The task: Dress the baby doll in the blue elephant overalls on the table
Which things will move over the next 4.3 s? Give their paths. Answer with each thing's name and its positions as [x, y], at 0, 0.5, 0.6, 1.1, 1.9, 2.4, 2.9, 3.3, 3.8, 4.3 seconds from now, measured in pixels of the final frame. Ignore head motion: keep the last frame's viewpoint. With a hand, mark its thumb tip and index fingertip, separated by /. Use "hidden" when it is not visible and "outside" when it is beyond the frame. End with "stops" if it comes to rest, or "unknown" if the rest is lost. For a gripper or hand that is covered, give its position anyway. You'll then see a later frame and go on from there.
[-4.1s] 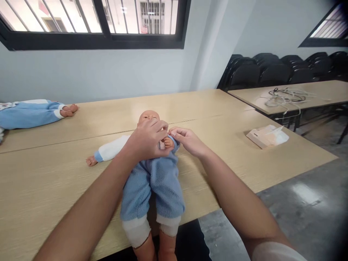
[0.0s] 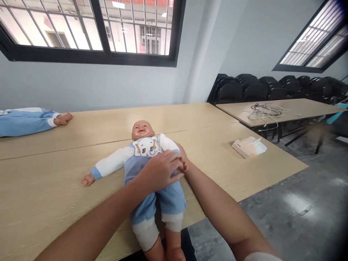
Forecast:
baby doll: [150, 162] [149, 162] [149, 162] [150, 164] [145, 170] [144, 169] [142, 173] [142, 175] [141, 169] [143, 164]
left hand: [183, 172]/[184, 169] [170, 154]/[173, 156] [169, 152]/[171, 154] [159, 149]/[160, 150] [136, 226]/[137, 224] [136, 229]/[138, 231] [135, 223]/[135, 225] [137, 241]/[139, 248] [124, 260]/[129, 226] outside/[164, 247]

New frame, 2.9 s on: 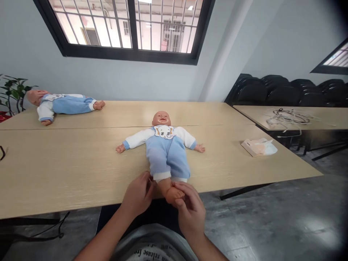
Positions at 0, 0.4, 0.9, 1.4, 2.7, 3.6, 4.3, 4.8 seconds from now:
left hand: [154, 181]/[153, 183] [154, 191]/[156, 196] [147, 196]/[151, 180] [167, 204]/[174, 195] [159, 197]/[155, 188] [166, 199]/[167, 194] [160, 210]/[164, 190] [153, 128]/[156, 125]
right hand: [177, 199]/[176, 187] [177, 196]/[175, 186] [150, 196]/[149, 187] [179, 181]/[178, 177] [171, 190]/[170, 196] [168, 185]/[166, 184] [176, 168]/[172, 162] [174, 130]/[170, 127]

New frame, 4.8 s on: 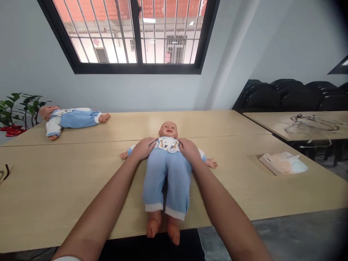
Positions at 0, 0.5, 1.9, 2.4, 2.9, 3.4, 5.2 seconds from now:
baby doll: [168, 158] [167, 158] [164, 153] [163, 153] [166, 153] [166, 150] [214, 108]
left hand: [156, 142]/[159, 139] [149, 140]/[147, 143] [152, 143]/[153, 136] [158, 152]/[161, 142] [142, 145]/[142, 140] [146, 143]/[148, 143] [145, 146]/[145, 148]
right hand: [179, 144]/[174, 141] [181, 140]/[179, 139] [166, 153]/[165, 143] [169, 150]/[168, 141] [182, 145]/[182, 140] [155, 164]/[154, 152] [202, 115]/[203, 113]

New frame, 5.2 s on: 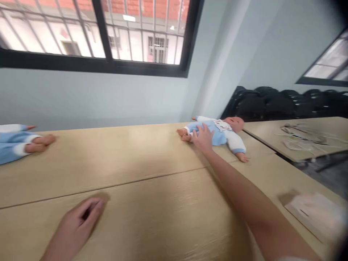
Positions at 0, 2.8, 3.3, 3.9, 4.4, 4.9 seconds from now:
baby doll: [219, 131] [234, 139] stops
baby doll: [8, 145] hidden [121, 186] [124, 184] [127, 176] [129, 178]
blue elephant overalls: [11, 146] hidden [124, 192] [122, 191] hidden hidden
right hand: [194, 131]/[195, 127] [161, 208]/[154, 203] unknown

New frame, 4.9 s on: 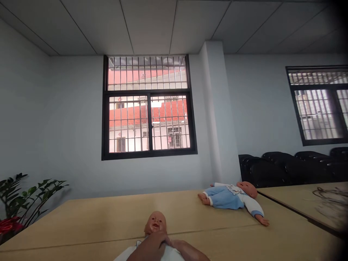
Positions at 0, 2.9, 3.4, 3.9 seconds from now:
baby doll: [159, 254] [156, 242] [153, 247] [157, 244]
blue elephant overalls: hidden [158, 249] [151, 254] [156, 246]
left hand: [162, 245]/[170, 245] [157, 220]/[158, 218] [149, 227]/[150, 232] [147, 227]/[149, 227]

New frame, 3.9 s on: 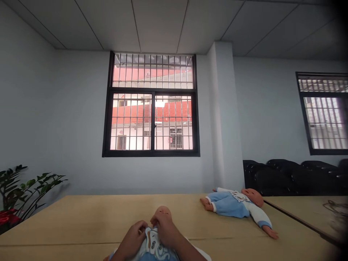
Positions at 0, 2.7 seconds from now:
baby doll: [156, 250] outside
blue elephant overalls: [155, 253] outside
left hand: [146, 231]/[148, 232] [103, 250]/[104, 253]

